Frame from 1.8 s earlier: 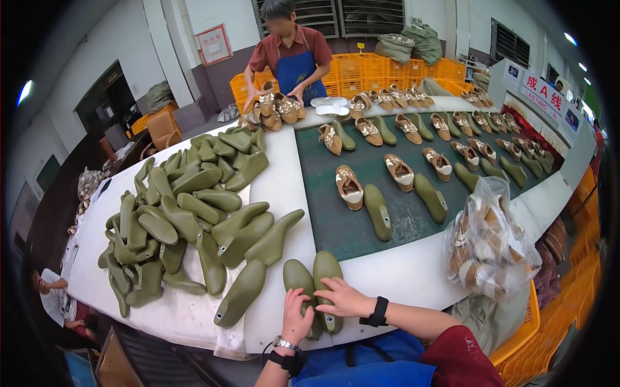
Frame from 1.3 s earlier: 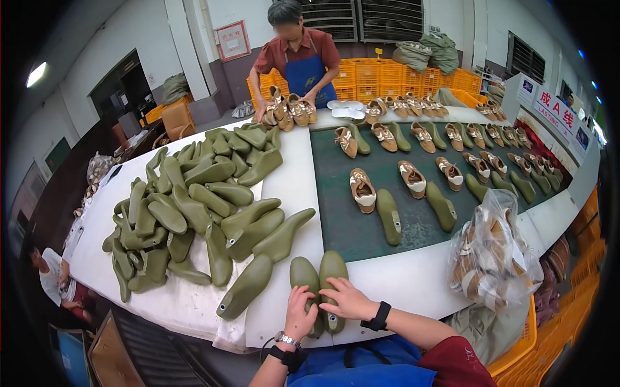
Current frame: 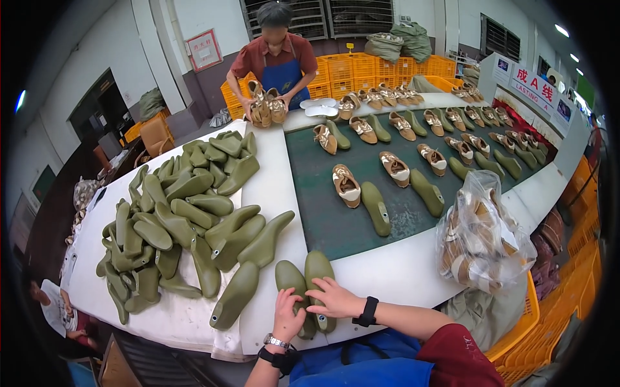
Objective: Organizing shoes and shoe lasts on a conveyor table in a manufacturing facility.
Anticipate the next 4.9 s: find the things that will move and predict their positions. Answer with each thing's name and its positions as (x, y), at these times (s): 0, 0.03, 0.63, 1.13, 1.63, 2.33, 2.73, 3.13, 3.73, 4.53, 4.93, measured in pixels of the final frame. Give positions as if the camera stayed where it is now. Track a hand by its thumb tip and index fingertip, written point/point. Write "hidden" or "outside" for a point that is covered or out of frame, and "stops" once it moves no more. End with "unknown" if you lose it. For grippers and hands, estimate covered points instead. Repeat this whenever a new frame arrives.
bunch of brown sneakers: (265, 106) (265, 106) (265, 106) (269, 168) (272, 168) (394, 192) (419, 272) (418, 268) (400, 283) (397, 299) (398, 290)
brown sneaker with white stripes: hidden hidden hidden hidden (242, 186) (252, 195) stops
brown sneaker with white stripes: hidden hidden hidden (247, 163) (258, 164) (354, 171) (396, 233) (386, 249) (382, 254) (347, 265) (382, 219)
left hand: (302, 309)/(300, 300) (300, 310)/(299, 300) (224, 178)/(222, 183) (250, 180)/(244, 188) (266, 182)/(253, 189) (339, 213)/(341, 183) (371, 257)/(381, 239) (364, 263)/(371, 249) (353, 256)/(359, 233) (346, 305)/(353, 309) (337, 276)/(343, 277)
right hand: (311, 309)/(309, 291) (310, 310)/(307, 291) (354, 148)/(352, 156) (299, 182)/(312, 182) (301, 185)/(300, 188) (368, 273)/(372, 254) (340, 314)/(333, 301) (386, 351)/(376, 342) (398, 242)/(399, 239) (424, 267)/(422, 272) (432, 265)/(435, 269)

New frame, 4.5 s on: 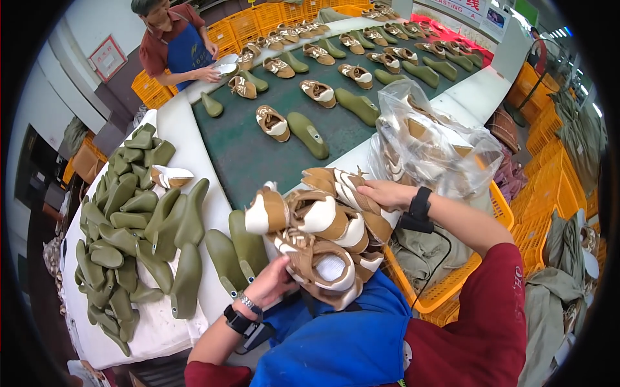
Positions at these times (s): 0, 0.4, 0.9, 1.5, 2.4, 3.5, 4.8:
bunch of brown sneakers: (327, 232) (325, 224) (318, 217) (319, 233) (325, 224) (324, 232) (324, 232)
brown sneaker with white stripes: (170, 177) (170, 177) (170, 177) (170, 177) (170, 177) (169, 176) (218, 192)
brown sneaker with white stripes: (269, 211) (291, 151) (291, 151) (255, 127) (251, 244) (277, 233) (277, 233)
brown sneaker with white stripes: hidden (294, 247) (260, 250) stops
brown sneaker with white stripes: hidden (306, 190) (287, 190) (287, 190) (287, 190) (285, 172) hidden
left hand: (286, 253)/(299, 254) (266, 225)/(277, 224) (278, 154)/(278, 132) (253, 138)/(247, 133) (244, 268)/(248, 265) (179, 190)/(178, 179) (161, 175)/(166, 173)
right hand: (358, 188)/(360, 195) (366, 185)/(374, 188) (393, 205)/(390, 196) (361, 296)/(361, 288) (351, 284)/(348, 276) (291, 183)/(287, 164) (276, 206)/(244, 169)

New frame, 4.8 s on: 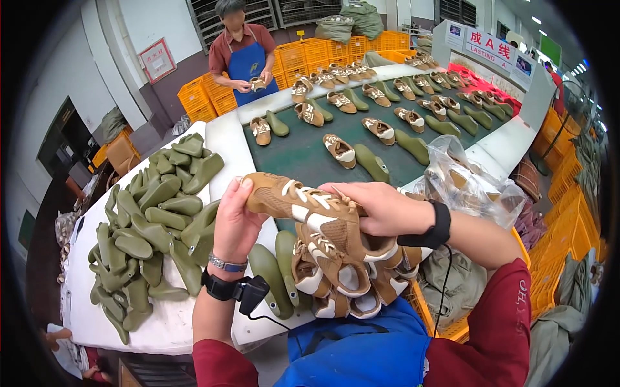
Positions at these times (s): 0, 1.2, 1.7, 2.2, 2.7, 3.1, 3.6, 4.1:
brown sneaker with white stripes: (305, 205) (308, 229) (316, 224) (365, 214) (488, 235) (480, 228) (485, 235) (478, 219)
green shoe last: (236, 229) (236, 229) (236, 229) (236, 229) (240, 224) (233, 216) (315, 192) (341, 177)
left hand: (246, 180)/(250, 180) (297, 239)/(292, 236) (299, 251)/(309, 227) (292, 257)/(292, 227) (240, 255)/(239, 220) (243, 224)/(223, 206) (322, 196)/(316, 186) (341, 176)/(350, 157)
right hand: (347, 226)/(327, 190) (325, 235)/(308, 223) (334, 240)/(323, 233) (389, 215)/(380, 192) (499, 233)/(508, 215) (495, 233)/(503, 218) (497, 244)/(506, 233) (482, 234)/(489, 218)

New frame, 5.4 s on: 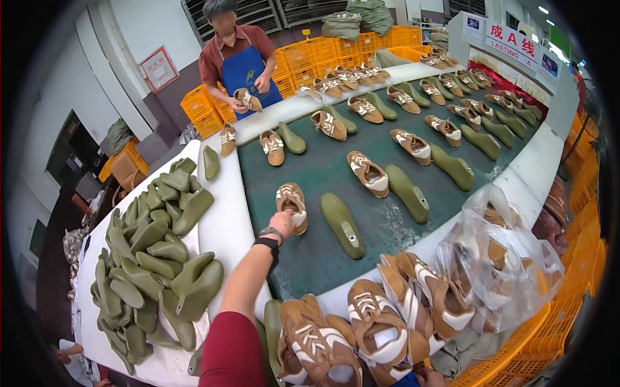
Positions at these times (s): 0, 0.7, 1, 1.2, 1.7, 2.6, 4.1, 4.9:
brown sneaker with white stripes: (292, 207) (306, 201) stops
brown sneaker with white stripes: (318, 348) (318, 348) (318, 348) (318, 348) (318, 348) (317, 342) (301, 368) (323, 386)
green shoe last: hidden (209, 347) (216, 339) (229, 308) (282, 246) (292, 244) stops
left hand: (297, 225)/(293, 214) (206, 358)/(195, 333) (213, 358)/(200, 352) (226, 327)/(211, 318) (286, 250)/(279, 238) (318, 354)/(303, 330) outside/(315, 378) outside
right hand: (418, 377)/(420, 374) (425, 355)/(433, 347) (427, 352)/(432, 343) (425, 351)/(431, 343) (422, 360)/(426, 354) (438, 369)/(438, 361) (334, 380)/(327, 384) outside

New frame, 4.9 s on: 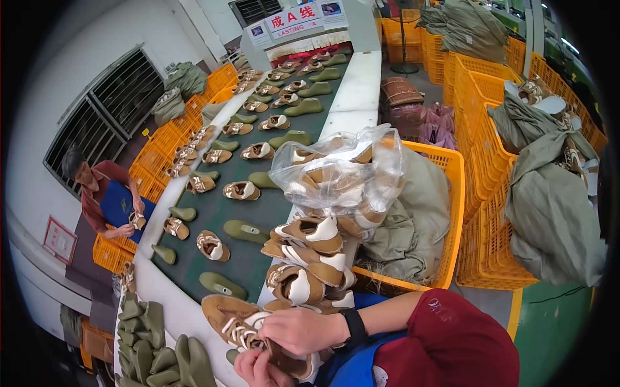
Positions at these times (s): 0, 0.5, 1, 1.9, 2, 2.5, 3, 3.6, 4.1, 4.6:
brown sneaker with white stripes: (254, 334) (239, 328) (190, 318) (187, 285) stops
green shoe last: (201, 363) (201, 363) (201, 363) (201, 363) (201, 365) (216, 356) stops
green shoe last: (183, 359) (183, 359) (183, 359) (177, 349) (215, 375) stops
green shoe last: outside outside outside outside outside outside outside (164, 350) (183, 313) (183, 313)
green shoe last: outside outside outside outside outside outside outside outside outside (148, 352)
left hand: (272, 358)/(266, 350) (289, 369)/(271, 366) (192, 327)/(186, 324) (193, 353)/(185, 350) (205, 376)/(196, 376) (217, 379)/(210, 380) outside (168, 354)/(170, 357) outside (150, 360)/(155, 349)
right hand: (275, 341)/(264, 333) (295, 316)/(281, 306) (397, 288)/(393, 270) (393, 279)/(394, 274) (395, 277)/(395, 273) (395, 274)/(393, 266) (394, 275)/(392, 267) (397, 272)/(398, 264) (405, 279)/(405, 272) (400, 278)/(403, 269)

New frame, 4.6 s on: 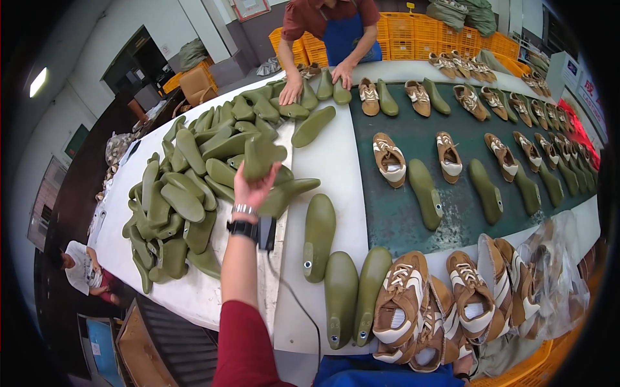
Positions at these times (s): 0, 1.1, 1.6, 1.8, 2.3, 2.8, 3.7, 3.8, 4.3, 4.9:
brown sneaker with white stripes: (401, 298) (401, 298) (401, 298) (401, 298) (401, 298) (399, 267) (381, 248) (381, 248) (365, 248) (336, 217)
green shoe last: (261, 157) (347, 186) (347, 186) (347, 186) (347, 186) hidden hidden hidden hidden hidden
green shoe last: (340, 299) (340, 299) (340, 299) (340, 299) (340, 299) (332, 301) (322, 319) stops
green shoe last: (371, 293) (371, 293) (371, 293) (371, 293) (371, 293) (364, 273) (351, 280) stops
left hand: (244, 159)/(264, 155) (323, 292)/(316, 260) (352, 338)/(367, 303) (355, 333)/(367, 294) (360, 318)/(363, 289) (380, 308)/(374, 284) (232, 270)/(233, 266) (236, 261)/(237, 260) (379, 299)/(384, 273) (376, 241)/(380, 224)
right hand: (453, 355)/(460, 353) (454, 353)/(459, 350) (453, 351)/(458, 348) (452, 351)/(457, 348) (454, 349)/(458, 346) (457, 348)/(462, 343) (457, 349)/(462, 345) (457, 351)/(462, 347) (451, 352)/(460, 344) (487, 373)/(487, 365)

